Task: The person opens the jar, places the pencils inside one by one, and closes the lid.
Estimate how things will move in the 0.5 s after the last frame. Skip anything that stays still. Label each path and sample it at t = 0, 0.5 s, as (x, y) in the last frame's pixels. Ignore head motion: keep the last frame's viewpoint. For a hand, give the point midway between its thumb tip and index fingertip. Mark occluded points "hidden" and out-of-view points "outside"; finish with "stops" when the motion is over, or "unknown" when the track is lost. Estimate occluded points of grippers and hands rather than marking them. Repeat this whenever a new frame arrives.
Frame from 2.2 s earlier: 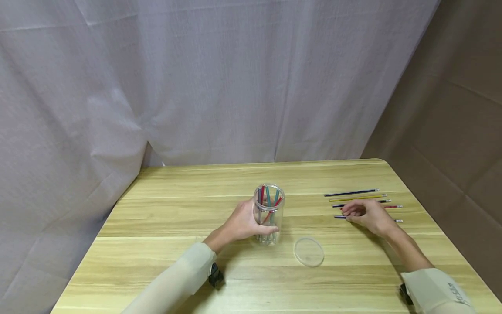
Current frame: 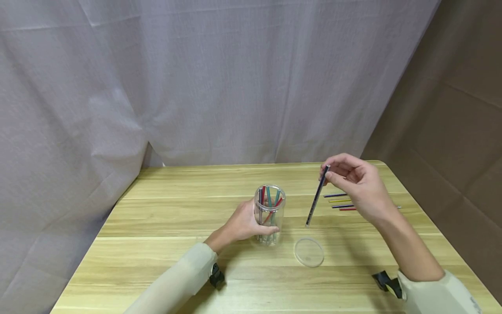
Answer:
dark striped pencil: (318, 196) (314, 187)
right hand: (331, 172) (334, 156)

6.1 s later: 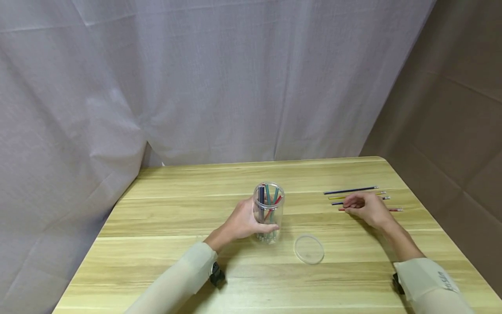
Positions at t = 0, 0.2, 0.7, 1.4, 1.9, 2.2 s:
red pencil: (370, 209) (368, 212) (353, 212) (328, 205) (319, 192) (315, 178)
right hand: (351, 207) (348, 208) (339, 203) (326, 184) (330, 165) (336, 148)

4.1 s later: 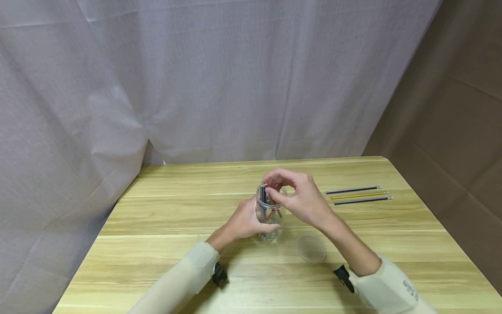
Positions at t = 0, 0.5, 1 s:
right hand: (273, 187) (272, 191) (294, 174)

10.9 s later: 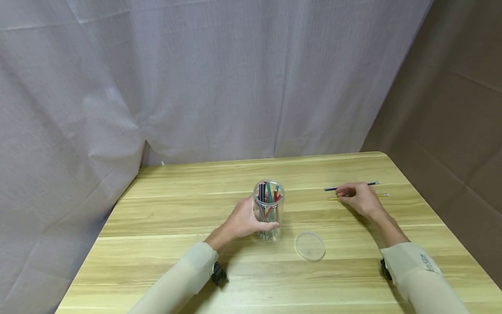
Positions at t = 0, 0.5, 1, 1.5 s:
yellow pencil: (358, 197) (351, 204) (326, 198) (309, 189)
right hand: (344, 195) (335, 198) (323, 188) (316, 172)

